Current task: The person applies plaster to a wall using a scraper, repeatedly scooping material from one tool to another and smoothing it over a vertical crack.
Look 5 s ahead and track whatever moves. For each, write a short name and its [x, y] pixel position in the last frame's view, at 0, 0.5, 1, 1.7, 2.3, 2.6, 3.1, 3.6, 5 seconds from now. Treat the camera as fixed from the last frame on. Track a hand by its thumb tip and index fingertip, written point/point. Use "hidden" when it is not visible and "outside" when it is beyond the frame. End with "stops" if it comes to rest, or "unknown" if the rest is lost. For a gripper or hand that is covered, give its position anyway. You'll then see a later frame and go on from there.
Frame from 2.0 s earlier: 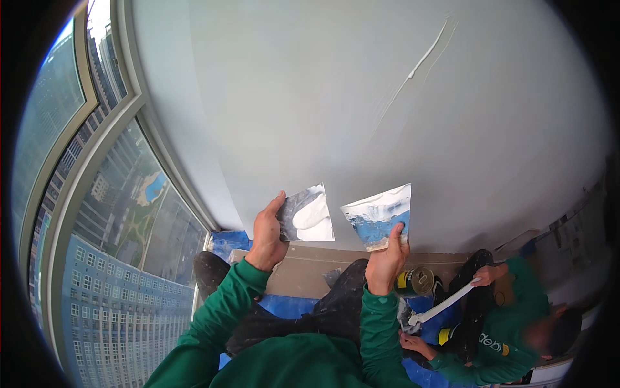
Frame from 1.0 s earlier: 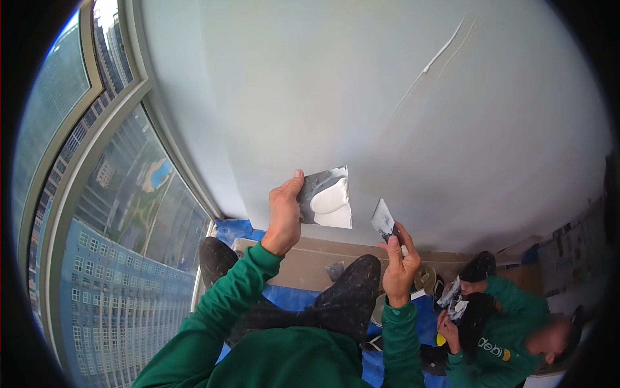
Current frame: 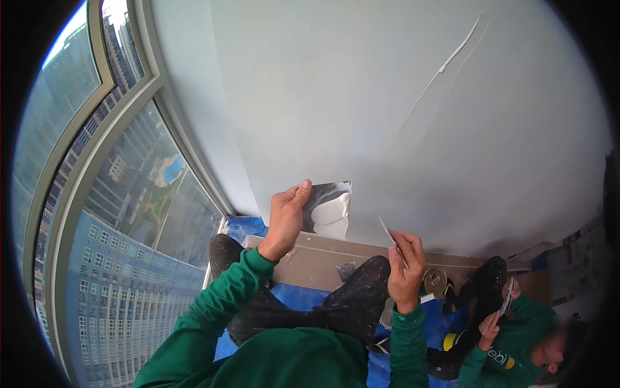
steel plaster scraper blade: [326, 209] [341, 193] [230, 233] [239, 257] [244, 259] [257, 254] [277, 243] [318, 213] [382, 258]
dark blue plaster scraper blade: [391, 240] [348, 237] [368, 212] [368, 216] [404, 138] [448, 65] outside [415, 195] [378, 216]
left hand: [305, 179]/[318, 197] [317, 178]/[324, 200] [196, 215]/[215, 212] [207, 242]/[222, 244] [215, 242]/[229, 239] [229, 237]/[241, 238] [247, 223]/[262, 227] [295, 191]/[310, 195] [359, 223]/[372, 234]
right hand: [395, 250]/[395, 234] [359, 263]/[342, 236] [376, 218]/[374, 212] [370, 218]/[371, 214] [420, 133]/[420, 133] [478, 57]/[475, 58] unknown

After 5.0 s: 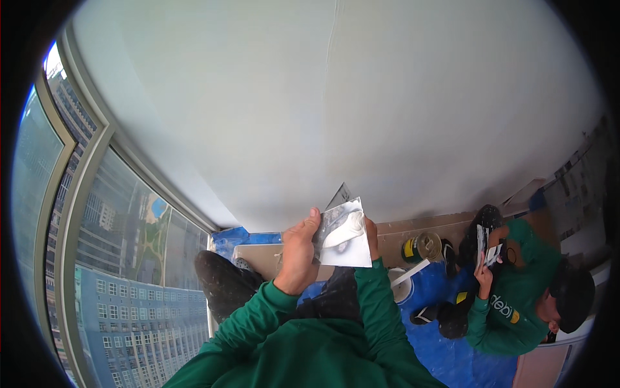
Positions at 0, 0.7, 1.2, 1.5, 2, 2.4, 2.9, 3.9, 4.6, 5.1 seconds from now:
steel plaster scraper blade: [342, 236] [316, 208] [330, 213] [265, 240] [234, 277] [232, 281] [236, 285] [256, 264] [269, 212] [308, 189]
dark blue plaster scraper blade: [340, 196] [354, 247] [358, 218] [363, 217] [322, 189] [323, 166] [321, 180] outside [343, 128] [343, 175]
left hand: [309, 207]/[326, 214] [290, 190]/[306, 196] [324, 230]/[327, 217] [248, 233]/[257, 239] [209, 266]/[219, 266] [211, 272]/[217, 272] [215, 276]/[221, 276] [242, 252]/[247, 253] [248, 197]/[260, 198] [280, 172]/[293, 174]
right hand: [356, 206]/[349, 205] [363, 237]/[357, 230] [373, 217]/[371, 215] [382, 218]/[377, 211] [327, 194]/[328, 190] [329, 164]/[331, 166] [324, 178]/[331, 179] outside [374, 121]/[368, 108] [354, 195]/[349, 171]

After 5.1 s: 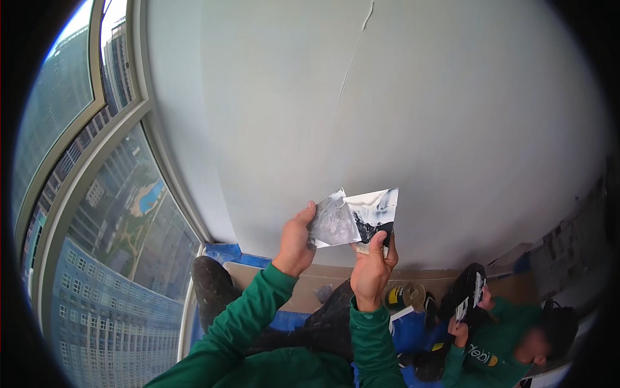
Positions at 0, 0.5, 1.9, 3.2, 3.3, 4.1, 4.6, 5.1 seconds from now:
steel plaster scraper blade: [332, 221] [303, 225] [237, 277] [327, 230] [320, 227] [187, 284] [266, 250] [309, 247]
dark blue plaster scraper blade: [373, 214] [344, 250] [369, 137] [354, 225] [349, 249] [313, 212] [346, 257] [331, 259]
left hand: [311, 201]/[321, 206] [282, 209]/[289, 213] [217, 263]/[225, 265] [307, 206]/[312, 213] [300, 204]/[304, 211] [164, 268]/[178, 264] [247, 236]/[260, 236] [292, 229]/[297, 234]
right hand: [380, 232]/[376, 212] [347, 255]/[348, 244] [386, 134]/[382, 134] [355, 247]/[355, 229] [345, 259]/[347, 242] [307, 219]/[316, 212] [357, 259]/[351, 252] [330, 271]/[327, 260]

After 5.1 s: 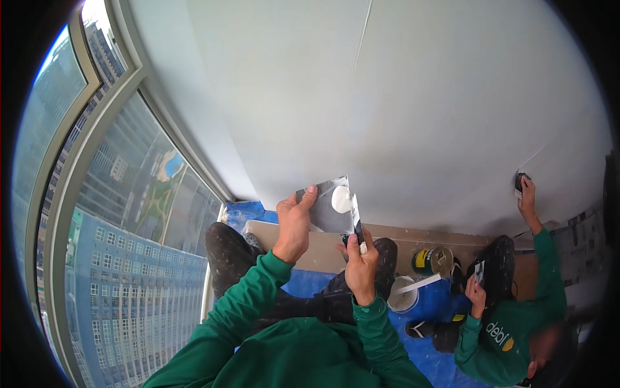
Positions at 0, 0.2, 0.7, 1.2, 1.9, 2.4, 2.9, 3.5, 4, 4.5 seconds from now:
steel plaster scraper blade: [329, 207] [319, 200] [249, 182] [196, 266] [208, 262] [223, 248] [231, 237] [378, 172] [421, 197] [467, 280]
dark blue plaster scraper blade: [356, 221] [363, 225] [306, 219] [321, 174] [326, 167] [325, 34] hidden [450, 178] [449, 259] [475, 232]
left hand: [310, 186]/[317, 191] [302, 178]/[310, 189] [217, 180]/[229, 179] [167, 256]/[179, 254] [179, 252]/[192, 253] [194, 234]/[209, 232] [200, 220]/[215, 220] [340, 149]/[358, 152] [403, 168]/[419, 177] [464, 245]/[465, 250]
right hand: [353, 236]/[350, 222] [364, 241]/[360, 219] [321, 231]/[315, 214] [323, 173]/[326, 171] [326, 166]/[334, 167] [353, 24]/[354, 27] unknown

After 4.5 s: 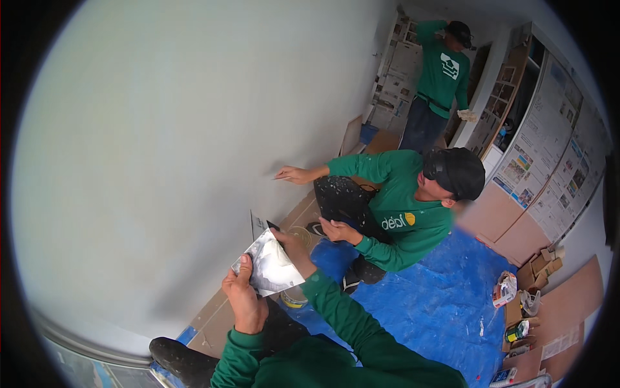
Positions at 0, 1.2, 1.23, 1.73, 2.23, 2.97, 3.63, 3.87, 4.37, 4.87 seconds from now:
steel plaster scraper blade: [271, 264] [288, 248] [290, 249] [282, 274] [277, 264] [300, 284] [294, 279] [309, 269] stops
dark blue plaster scraper blade: [262, 226] [312, 249] [313, 248] [301, 258] [310, 289] [308, 289] [319, 306] [321, 312] stops
left hand: [241, 254]/[250, 253] [288, 262]/[287, 250] [290, 264]/[289, 252] [272, 268]/[280, 265] [261, 254]/[269, 254] [296, 278]/[298, 281] [292, 279]/[291, 281] [305, 270]/[305, 269] [316, 279]/[316, 277] [304, 283]/[307, 280]
right hand: [275, 228]/[270, 232] [321, 247]/[319, 252] [321, 245]/[320, 252] [311, 271]/[308, 259] [322, 298]/[315, 289] [311, 297]/[310, 290] [319, 301]/[319, 301] [324, 305]/[325, 305] stops

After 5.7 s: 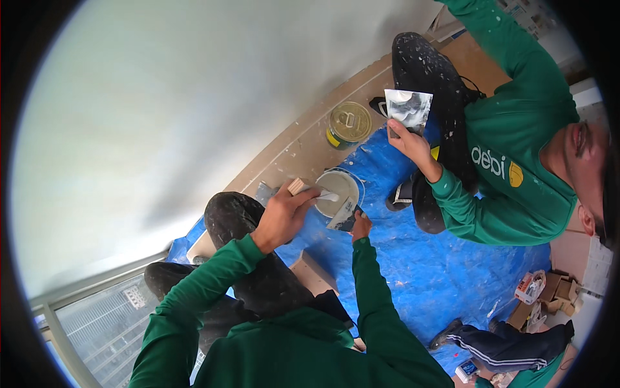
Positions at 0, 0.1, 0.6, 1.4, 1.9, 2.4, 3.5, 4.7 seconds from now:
steel plaster scraper blade: [324, 195] [322, 197] [328, 200] [300, 174] [217, 213] [128, 272] [143, 272] [109, 298]
dark blue plaster scraper blade: [344, 216] [341, 212] [341, 205] [337, 200] [210, 229] [134, 258] [150, 267] [170, 233]
plaster-coated wooden stirring stick: [308, 190] [302, 193] [312, 199] [310, 185] hidden hidden [261, 219] [261, 219]
left hand: [312, 202]/[317, 192] [306, 209]/[312, 197] [308, 219]/[319, 206] [293, 171]/[293, 170] [195, 204]/[210, 197] [116, 276]/[120, 266] [128, 272]/[131, 266] [98, 311]/[101, 302]
right hand: [356, 209]/[355, 210] [353, 205]/[350, 205] [349, 202]/[349, 200] [349, 202]/[347, 196] [228, 250]/[210, 245] [155, 264]/[134, 269] [141, 258]/[143, 263] [175, 234]/[170, 229]

